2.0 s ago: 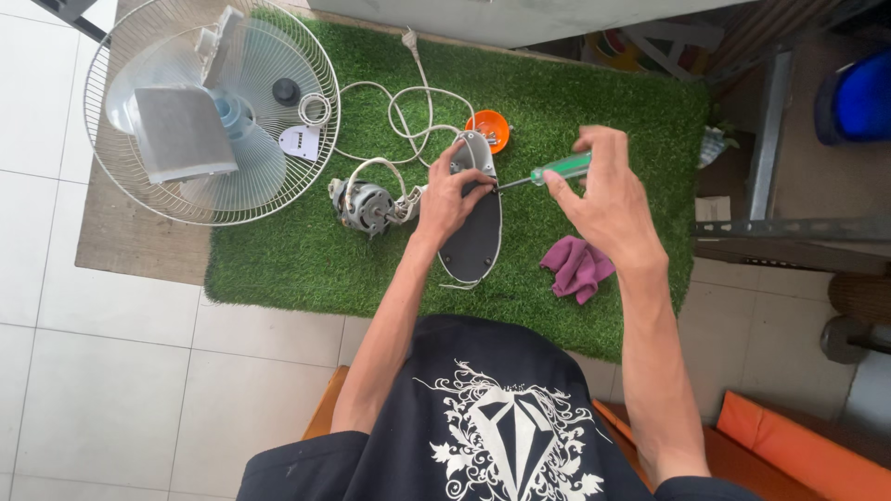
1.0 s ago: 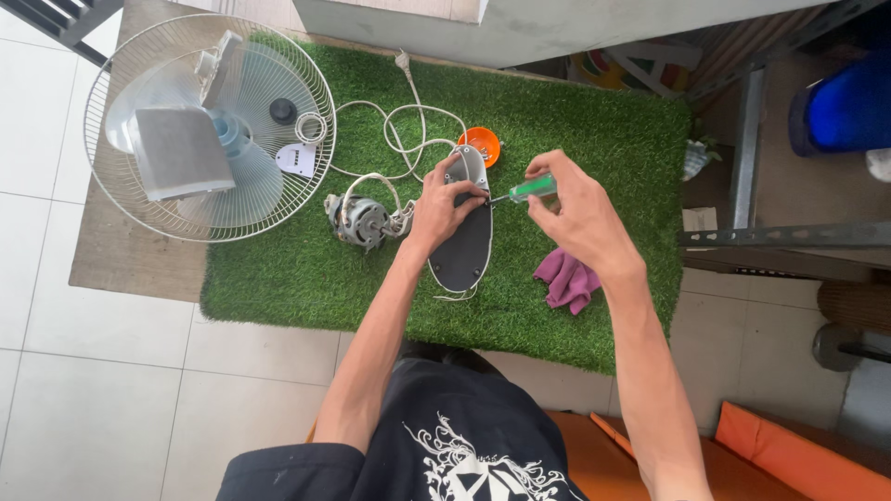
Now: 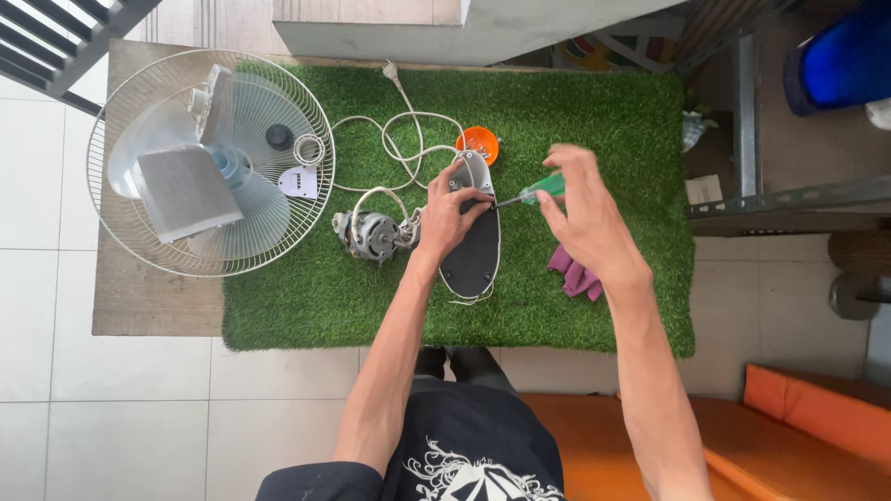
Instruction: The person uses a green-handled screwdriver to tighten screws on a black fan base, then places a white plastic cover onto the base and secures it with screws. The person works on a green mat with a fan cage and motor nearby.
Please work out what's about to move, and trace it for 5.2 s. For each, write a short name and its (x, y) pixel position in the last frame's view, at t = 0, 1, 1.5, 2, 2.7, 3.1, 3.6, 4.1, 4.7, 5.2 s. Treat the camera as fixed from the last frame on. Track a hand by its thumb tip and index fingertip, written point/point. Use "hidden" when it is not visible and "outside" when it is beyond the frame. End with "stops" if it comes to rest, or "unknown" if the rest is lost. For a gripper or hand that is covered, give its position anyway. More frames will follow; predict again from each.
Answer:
right hand: (534, 188)/(549, 163) (520, 189)/(538, 157) (515, 194)/(531, 168) (506, 184)/(531, 184) (526, 185)/(548, 184) (513, 192)/(526, 176) (531, 192)/(536, 174) (536, 198)/(559, 173) (518, 206)/(555, 200) (534, 213)/(541, 192)

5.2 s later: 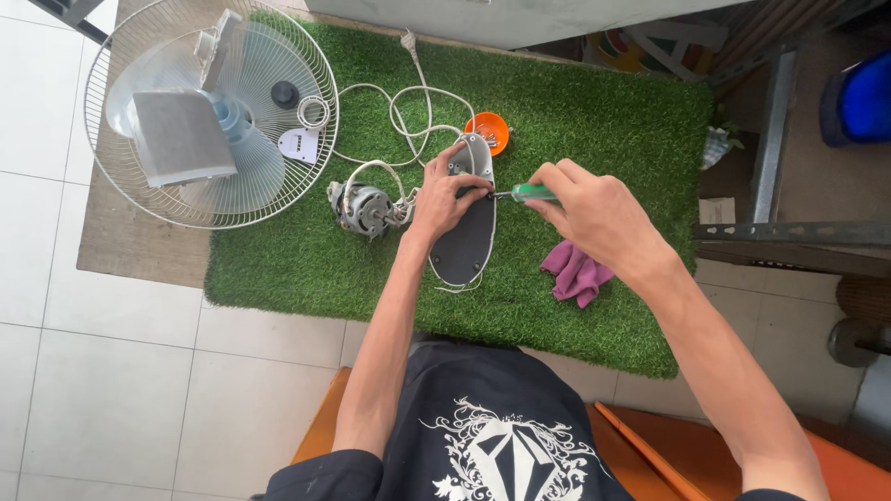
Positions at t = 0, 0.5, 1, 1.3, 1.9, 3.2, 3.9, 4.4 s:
green-handled screwdriver: (523, 193) (518, 179) (529, 181) (535, 184) (564, 219) (527, 226) stops
black and white oval fan base: (464, 216) (467, 213) (465, 215) (465, 215) (461, 223) (473, 239) stops
left hand: (485, 197)/(487, 189) (487, 193)/(490, 185) (484, 196)/(486, 189) (483, 197)/(486, 190) (479, 207)/(473, 194) (471, 216)/(440, 186) (474, 217)/(458, 184) (470, 212)/(453, 193)
right hand: (530, 208)/(541, 187) (522, 190)/(519, 159) (534, 188)/(558, 167) (534, 184)/(567, 168) (585, 232)/(586, 239) (497, 215)/(498, 219) (491, 211)/(489, 215) (491, 209)/(483, 209)

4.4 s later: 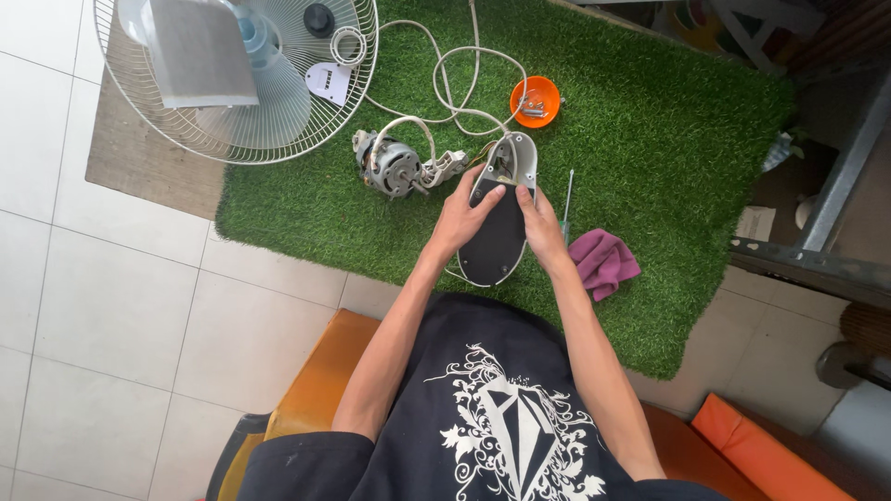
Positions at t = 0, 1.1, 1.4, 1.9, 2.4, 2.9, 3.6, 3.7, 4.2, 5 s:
black and white oval fan base: (498, 212) (466, 157) (465, 170) (464, 167) (471, 187) (493, 210) (466, 217) (468, 216) (471, 207) (470, 206)
white plastic cover: (327, 82) (327, 82) (318, 82) (348, 100) (343, 66) (460, 149) (483, 174) (488, 178) (505, 153) (489, 155)
left hand: (501, 189)/(484, 162) (327, 103)/(313, 74) (344, 95)/(331, 68) (357, 119)/(331, 82) (339, 70)/(328, 64) (458, 128)/(466, 117) (491, 159)/(499, 145) (495, 161)/(495, 134) (474, 184)/(466, 143) (466, 183)/(468, 139)
right hand: (524, 188)/(512, 183) (480, 117)/(491, 137) (476, 120)/(494, 140) (479, 122)/(493, 145) (491, 149)/(499, 165) (523, 174)/(514, 176) (525, 169)/(524, 150) (510, 168)/(508, 154) (520, 169)/(525, 153) (505, 171)/(515, 164)

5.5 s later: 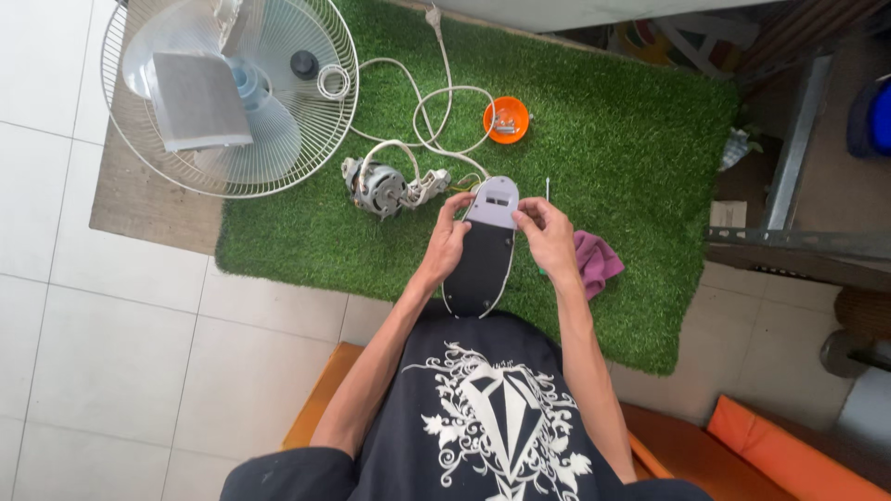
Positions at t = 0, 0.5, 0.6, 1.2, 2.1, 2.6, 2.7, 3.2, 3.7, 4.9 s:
left hand: (466, 225)/(471, 196) (471, 217)/(472, 191) (470, 216)/(473, 189) (468, 207)/(470, 196) (473, 213)/(471, 197) (474, 211)/(473, 198) (475, 211)/(473, 197) (475, 213)/(473, 198) (473, 218)/(472, 198) (467, 230)/(473, 200)
right hand: (516, 213)/(517, 208) (512, 215)/(517, 207) (513, 215)/(518, 207) (510, 213)/(513, 210) (511, 215)/(514, 209) (512, 217)/(517, 211) (510, 216)/(514, 210) (512, 218)/(517, 212) (509, 217)/(519, 206) (513, 200)/(500, 175)

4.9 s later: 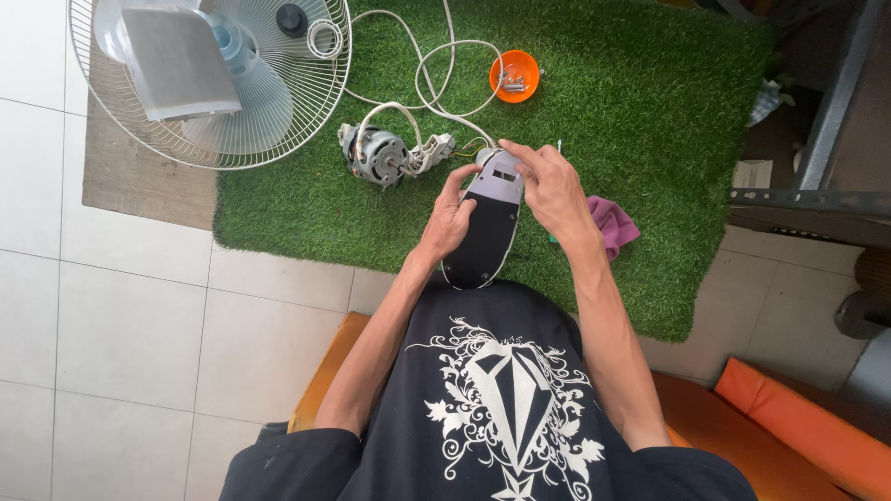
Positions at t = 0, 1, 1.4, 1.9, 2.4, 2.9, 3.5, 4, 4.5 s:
left hand: (470, 202)/(476, 170) (493, 213)/(485, 197) (491, 214)/(488, 195) (487, 207)/(479, 176) (489, 188)/(485, 165) (489, 190)/(490, 159) (502, 182)/(509, 148) (504, 172)/(513, 142) (499, 173)/(508, 142)
right hand: (519, 169)/(505, 142) (509, 177)/(497, 155) (515, 173)/(510, 149) (511, 176)/(504, 154) (512, 180)/(524, 156) (497, 230)/(515, 205) (503, 218)/(513, 194) (507, 208)/(516, 190) (506, 210)/(517, 187)

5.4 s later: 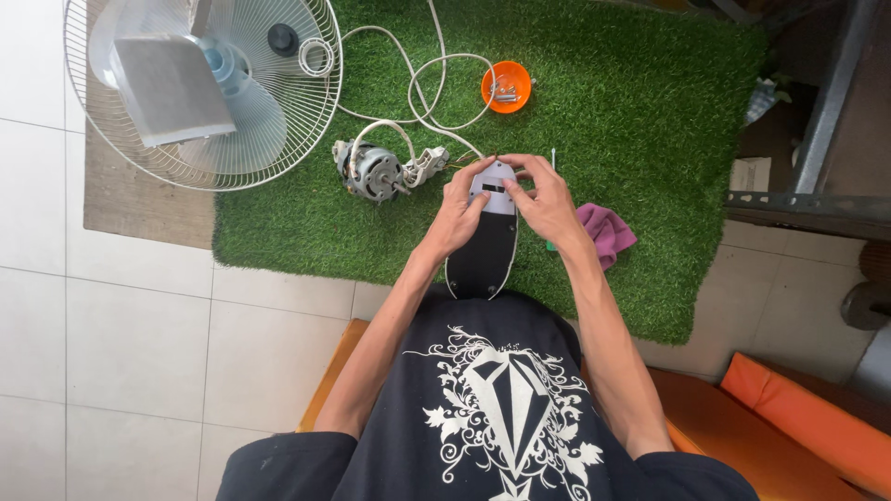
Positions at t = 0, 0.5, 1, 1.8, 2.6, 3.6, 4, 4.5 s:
black and white oval fan base: (484, 230) (485, 230) (485, 231) (487, 234) (485, 234) (487, 223) (490, 210) (493, 202)
white plastic cover: (493, 188) (494, 189) (496, 190) (498, 194) (495, 192) (498, 176) (502, 165) (505, 164)
left hand: (486, 198)/(489, 160) (474, 185)/(454, 163) (475, 180)/(484, 164) (482, 187)/(487, 165) (487, 190)/(481, 164) (486, 170)/(483, 151) (492, 154)/(488, 138) (494, 153)/(488, 141)
right hand: (506, 184)/(501, 157) (509, 179)/(501, 159) (512, 179)/(502, 160) (514, 180)/(505, 168) (510, 180)/(501, 165) (511, 162)/(503, 144) (526, 116)/(517, 112) (507, 83)/(510, 78)

